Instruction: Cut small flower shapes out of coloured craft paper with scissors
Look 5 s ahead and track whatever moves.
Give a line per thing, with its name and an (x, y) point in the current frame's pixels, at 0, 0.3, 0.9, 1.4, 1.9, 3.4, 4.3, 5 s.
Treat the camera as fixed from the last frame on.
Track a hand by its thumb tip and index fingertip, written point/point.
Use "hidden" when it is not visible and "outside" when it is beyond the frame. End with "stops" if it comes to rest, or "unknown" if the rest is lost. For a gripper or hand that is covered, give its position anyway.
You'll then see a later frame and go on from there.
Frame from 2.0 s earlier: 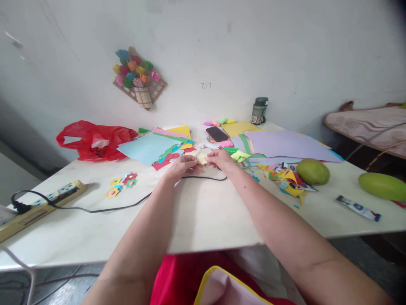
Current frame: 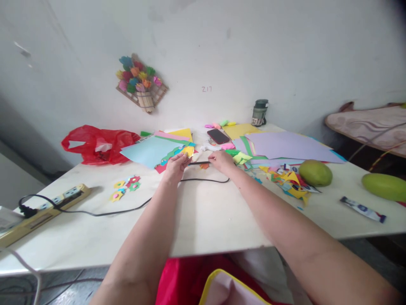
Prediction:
yellow paper flower: (188, 152) (188, 152) (184, 151) (181, 150) (181, 151) (191, 155) (200, 161) (199, 163)
left hand: (188, 154)/(185, 156) (189, 155)/(186, 157) (182, 153)/(181, 154) (180, 153)/(178, 153) (180, 153)/(179, 153) (189, 156)/(186, 157) (199, 162)/(196, 164) (199, 162)/(195, 163)
right hand: (210, 159)/(208, 160) (209, 162)/(206, 162) (206, 155)/(203, 154) (188, 178)/(183, 170) (198, 163)/(198, 163) (205, 170)/(207, 164) (209, 168)/(209, 164) (214, 165)/(210, 161)

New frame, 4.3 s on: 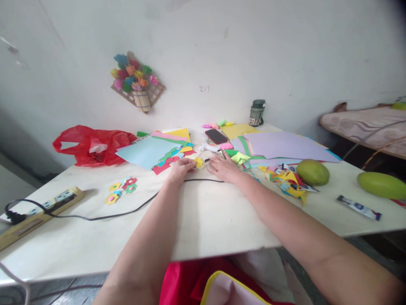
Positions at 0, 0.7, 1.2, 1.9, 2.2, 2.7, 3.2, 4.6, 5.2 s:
orange paper flower: hidden hidden (216, 161) (215, 158) (214, 157) (208, 154) (207, 156) (203, 152) (201, 153)
black-handled scissors: (223, 165) (223, 165) (223, 165) (223, 165) (223, 165) (223, 165) (223, 165) (224, 157) (238, 154)
left hand: (198, 163)/(195, 165) (197, 162)/(193, 164) (195, 164)/(194, 167) (198, 168)/(201, 164) (200, 169)/(202, 167) (208, 151)/(207, 161) (208, 153)/(206, 157) (207, 155)/(204, 157) (205, 156)/(203, 156)
right hand: (208, 168)/(208, 164) (212, 165)/(208, 161) (217, 160)/(215, 160) (214, 160)/(213, 163) (217, 154)/(215, 155) (212, 155)/(209, 154) (219, 155)/(214, 154) (227, 164)/(224, 159) (227, 155)/(233, 159)

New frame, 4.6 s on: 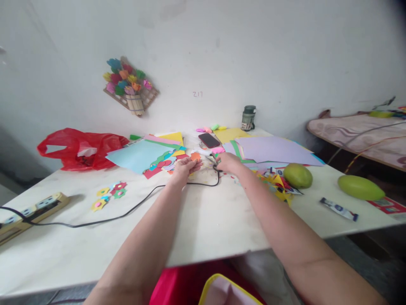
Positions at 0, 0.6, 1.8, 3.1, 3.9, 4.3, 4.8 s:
black-handled scissors: (214, 162) (224, 160) hidden (208, 166) (209, 165) (209, 165) (213, 151)
left hand: (198, 160)/(196, 161) (197, 160)/(195, 160) (198, 159)/(197, 161) (196, 160)/(196, 161) (194, 162)/(195, 163) (196, 161)/(195, 163) (203, 166)/(199, 166)
right hand: (218, 168)/(216, 163) (218, 159)/(224, 163) unknown

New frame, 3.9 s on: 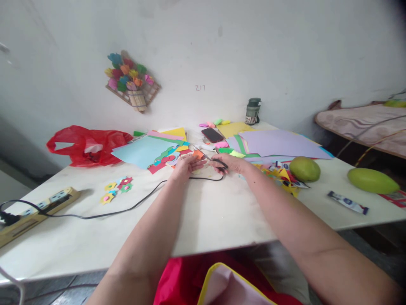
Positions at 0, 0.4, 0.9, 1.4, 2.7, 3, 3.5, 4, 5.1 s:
orange paper flower: (198, 154) (198, 154) (203, 157) (207, 156) (198, 154) stops
black-handled scissors: (213, 159) (213, 159) (216, 145) (217, 145) (214, 157) stops
left hand: (197, 157)/(198, 157) (200, 155)/(198, 158) (207, 161)/(203, 160) (196, 155)/(200, 156) (201, 155)/(198, 157) stops
right hand: (209, 163)/(215, 167) (207, 162)/(214, 167) (208, 157)/(212, 150) (211, 155)/(213, 147) (208, 163)/(213, 163) (207, 163)/(215, 165) stops

